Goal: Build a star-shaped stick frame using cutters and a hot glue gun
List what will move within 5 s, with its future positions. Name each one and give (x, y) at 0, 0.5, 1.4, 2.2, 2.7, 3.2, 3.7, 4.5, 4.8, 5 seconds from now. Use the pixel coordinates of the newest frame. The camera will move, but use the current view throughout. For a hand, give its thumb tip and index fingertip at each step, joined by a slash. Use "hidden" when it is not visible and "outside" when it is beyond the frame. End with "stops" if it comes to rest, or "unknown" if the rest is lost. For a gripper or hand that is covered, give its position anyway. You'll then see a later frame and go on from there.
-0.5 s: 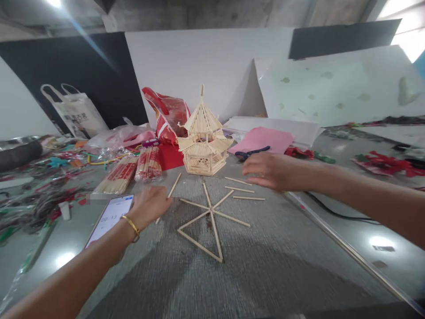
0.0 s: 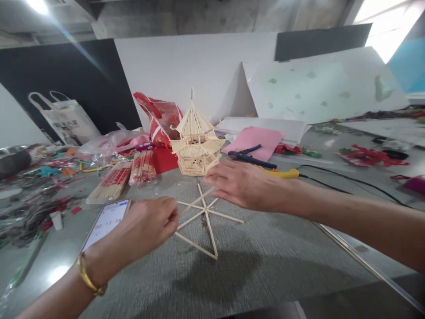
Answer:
long wooden stick: (197, 201) (204, 193) (201, 202) (221, 232) (220, 249) (217, 252) (217, 251) (217, 253) stops
left hand: (172, 215)/(169, 222) (189, 195)/(187, 197) (175, 194)/(177, 195) (181, 201)/(183, 202) (191, 210)/(194, 213) (191, 213)/(194, 215) (191, 211)/(193, 214) (196, 219)/(200, 218) (198, 222)/(203, 222) (200, 226)/(205, 225)
right hand: (215, 195)/(210, 188) (229, 199)/(234, 204) (223, 210)/(226, 215) (222, 247)/(234, 252) (226, 280)/(235, 285) (223, 282)/(240, 296) (221, 277)/(236, 292) (220, 281)/(236, 297) stops

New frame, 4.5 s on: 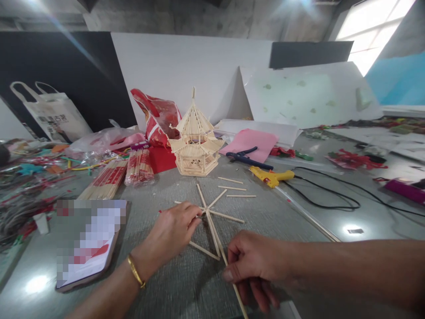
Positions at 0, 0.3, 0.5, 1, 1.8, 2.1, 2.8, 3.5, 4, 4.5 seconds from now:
long wooden stick: (223, 253) (224, 255) (223, 256) (222, 255) (223, 256) (223, 258) (221, 258) (222, 261) stops
left hand: (198, 219)/(202, 219) (200, 222)/(205, 222) (203, 227)/(207, 225) (200, 222)/(204, 222) (208, 227)/(216, 221) (208, 228)/(215, 230) (209, 230)/(212, 234) (211, 231)/(213, 235) (210, 232)/(214, 236) (209, 231)/(216, 231)
right hand: (226, 282)/(244, 297) (227, 280)/(245, 298) (228, 282)/(244, 300) (229, 282)/(243, 301) (230, 283)/(245, 301) (230, 283)/(243, 302) (227, 278)/(239, 296) (219, 243)/(223, 245) (223, 246)/(227, 253) (227, 249)/(229, 260)

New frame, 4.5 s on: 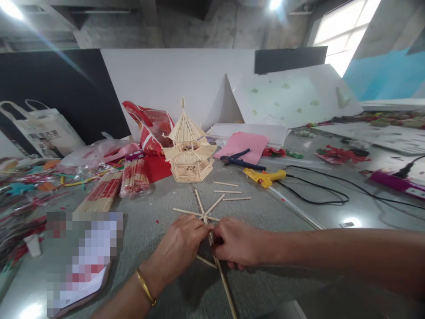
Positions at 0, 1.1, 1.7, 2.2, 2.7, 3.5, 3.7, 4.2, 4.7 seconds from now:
long wooden stick: (219, 268) (159, 167) (157, 170) (162, 173) (164, 175) (169, 181) (177, 190) (180, 185) (187, 194)
left hand: (206, 237)/(213, 236) (168, 196)/(169, 199) (172, 197)/(171, 201) (178, 201)/(174, 210) (179, 203)/(177, 210) (182, 209)/(180, 214) (184, 214)/(181, 222) (172, 214)/(173, 218) (175, 215)/(173, 220)
right hand: (223, 253)/(226, 264) (216, 223)/(216, 223) (218, 215)/(219, 216) (217, 230)/(221, 233) (222, 254)/(223, 256) (236, 236)/(239, 241) (235, 249)/(237, 251) (234, 247)/(235, 246) (229, 254)/(229, 251)

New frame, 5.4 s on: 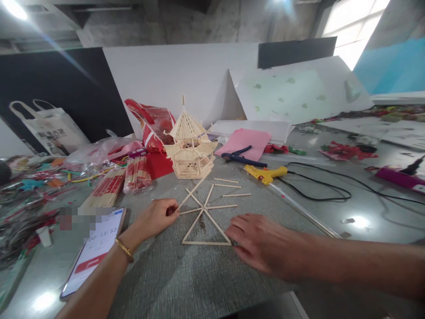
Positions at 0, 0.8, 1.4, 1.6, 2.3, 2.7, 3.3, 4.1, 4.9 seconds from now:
long wooden stick: (193, 191) (176, 178) (175, 181) (171, 184) (254, 238) (254, 238) (238, 242) (239, 248) (240, 250)
left hand: (179, 212)/(175, 217) (187, 205)/(189, 203) (191, 205)/(188, 201) (190, 204)/(187, 201) (201, 215)/(212, 211) (211, 203)/(220, 194) (192, 201)/(195, 201) (197, 207)/(203, 207) (201, 212)/(209, 211)
right hand: (236, 245)/(237, 245) (277, 171)/(263, 172) (280, 175)/(265, 172) (276, 175)/(264, 174) (264, 182)/(262, 195) (250, 240)/(255, 247) (243, 250)/(243, 247) (239, 252)/(239, 250) (238, 251)/(237, 249)

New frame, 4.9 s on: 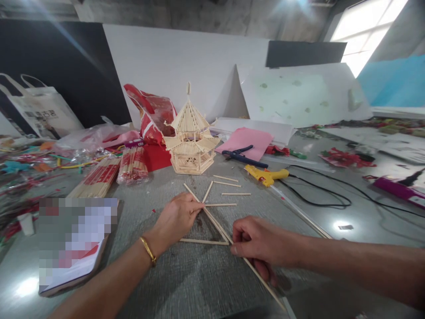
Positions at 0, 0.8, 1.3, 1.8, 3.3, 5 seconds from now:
long wooden stick: (238, 251) (234, 253) (234, 252) (236, 250) (244, 240) (224, 235)
left hand: (199, 208)/(207, 209) (200, 209)/(207, 211) (200, 210)/(206, 212) (200, 210)/(206, 212) (209, 208)/(214, 206) (210, 232)/(214, 238)
right hand: (236, 252)/(236, 250) (234, 253)/(237, 254) (240, 255)/(239, 256) (241, 252)/(240, 254) (239, 230)/(241, 232) (236, 223)/(237, 227)

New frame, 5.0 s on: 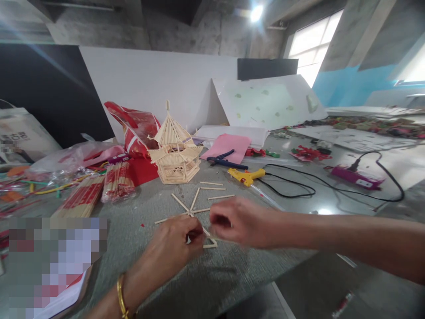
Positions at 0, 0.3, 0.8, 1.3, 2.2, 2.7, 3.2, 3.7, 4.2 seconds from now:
long wooden stick: (209, 236) (221, 224) (206, 204) (196, 196) (192, 191) (207, 191) (215, 190) (214, 191) (216, 195)
dark blue cutters: (225, 160) (225, 160) (227, 162) (225, 155) (252, 236) (247, 245) (256, 243) (256, 247) (255, 247)
left hand: (197, 236)/(201, 241) (193, 224)/(195, 231) (179, 209)/(180, 216) (175, 203)/(173, 211) (177, 200)/(175, 208) (190, 203)/(190, 210) (195, 206)/(200, 207) (193, 210)/(198, 209) (196, 214)/(199, 214)
right hand: (218, 223)/(219, 226) (233, 158)/(230, 156) (224, 161)/(223, 155) (228, 158)/(226, 154) (252, 250)/(243, 248) (243, 262)/(237, 254) (255, 261)/(248, 253) (256, 267)/(248, 257) (255, 267)/(248, 257)

